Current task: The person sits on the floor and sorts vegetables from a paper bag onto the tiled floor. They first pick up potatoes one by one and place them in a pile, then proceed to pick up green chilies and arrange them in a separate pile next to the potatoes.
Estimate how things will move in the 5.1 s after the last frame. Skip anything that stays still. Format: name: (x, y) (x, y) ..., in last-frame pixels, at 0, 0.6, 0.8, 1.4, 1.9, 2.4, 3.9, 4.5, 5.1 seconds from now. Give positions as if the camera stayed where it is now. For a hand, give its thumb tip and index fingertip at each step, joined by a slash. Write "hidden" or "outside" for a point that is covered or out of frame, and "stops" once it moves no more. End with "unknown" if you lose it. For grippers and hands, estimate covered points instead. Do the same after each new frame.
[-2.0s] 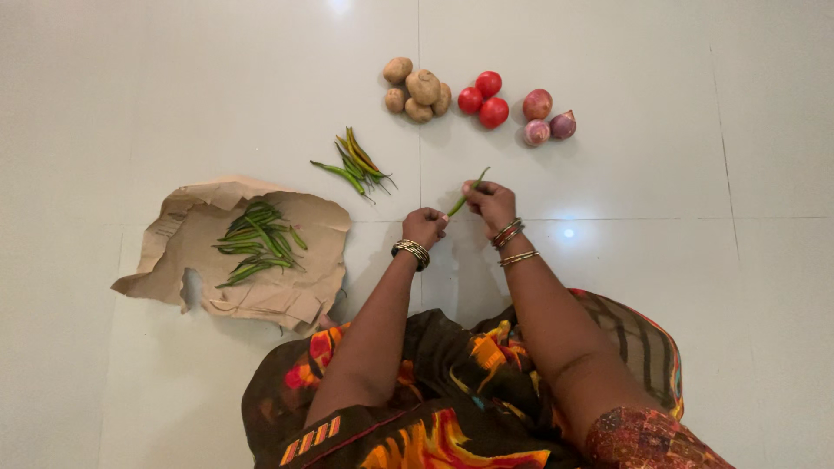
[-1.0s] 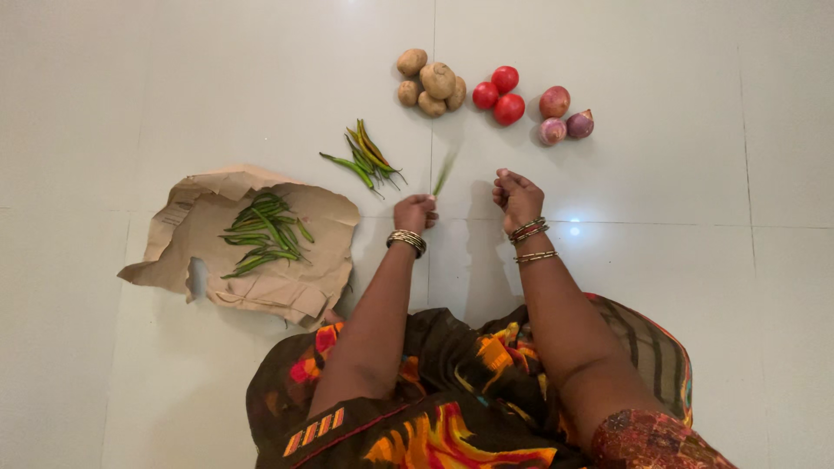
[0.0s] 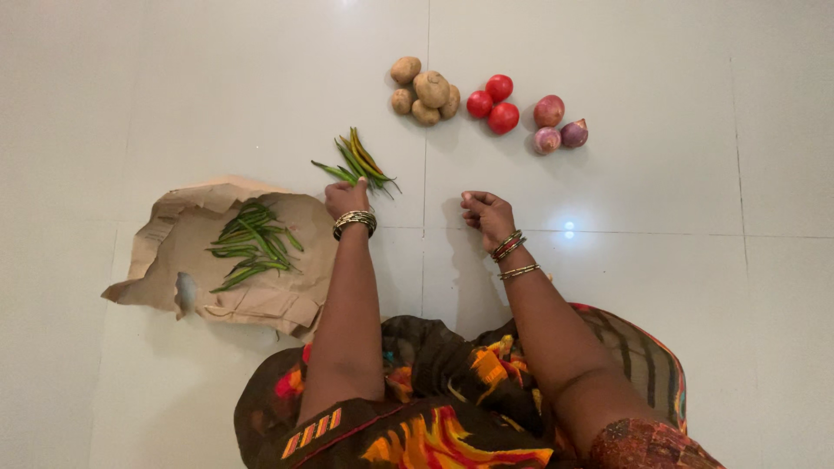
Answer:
slender green chili: (349, 159) (365, 143) stops
curved light green chili: hidden hidden hidden hidden hidden (431, 194) (468, 203) (461, 205) (468, 202)
small bunch of green and yellowish chilies: (358, 162) (378, 148) stops
left hand: (363, 178)/(346, 186) (379, 160)/(362, 155) (350, 165)/(332, 157) (250, 233)/(233, 242) (243, 222)/(233, 229) (429, 203)/(421, 206) (437, 220)/(441, 222) stops
right hand: (465, 196)/(465, 198) (461, 200)/(462, 202) (461, 202)/(461, 203) (452, 206)/(454, 207) (445, 209)/(447, 209) (428, 223)/(429, 215) (452, 204)/(457, 197) (485, 186)/(491, 184) (456, 200)/(462, 194)

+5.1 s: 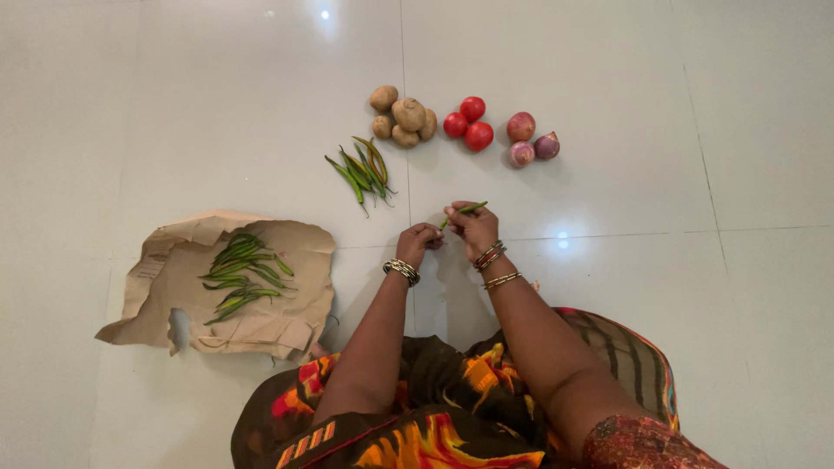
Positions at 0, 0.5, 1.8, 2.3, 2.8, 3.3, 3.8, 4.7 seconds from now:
curved light green chili: (461, 212) (371, 176) (349, 178) stops
thick green chili: hidden hidden hidden hidden hidden (417, 217) (434, 216) (446, 209)
left hand: (434, 230)/(439, 233) (379, 196)/(380, 199) (233, 256)/(223, 258) (254, 242)/(238, 235) (267, 243)/(252, 237) (415, 208)/(407, 211) (412, 209)/(405, 212) (435, 216)/(436, 229)
right hand: (449, 211)/(455, 206) (468, 196)/(468, 197) (456, 206)/(458, 207) (450, 205)/(452, 205) (445, 209)/(448, 210) (414, 229)/(415, 218) (435, 223)/(437, 222) (454, 194)/(455, 197)

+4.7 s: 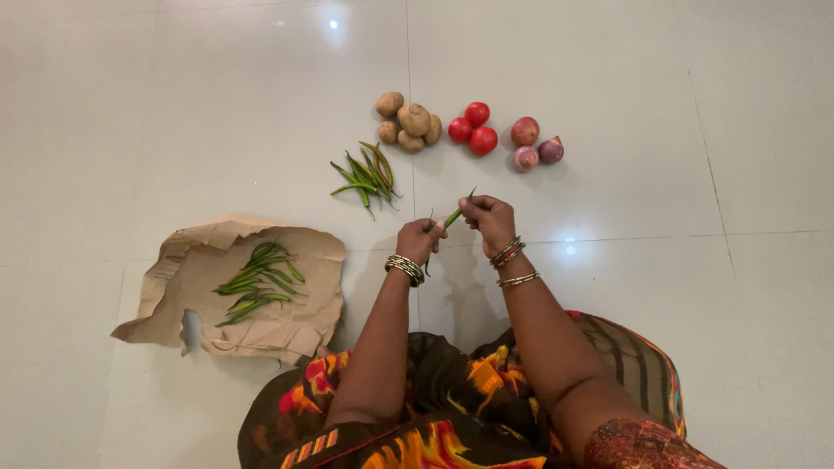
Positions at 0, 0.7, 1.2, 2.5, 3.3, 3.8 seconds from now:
right hand: (462, 202)/(463, 204) (455, 208)/(455, 210) (454, 210)/(453, 208) (471, 202)/(474, 202) (488, 196)/(486, 196) (466, 200)/(458, 199)

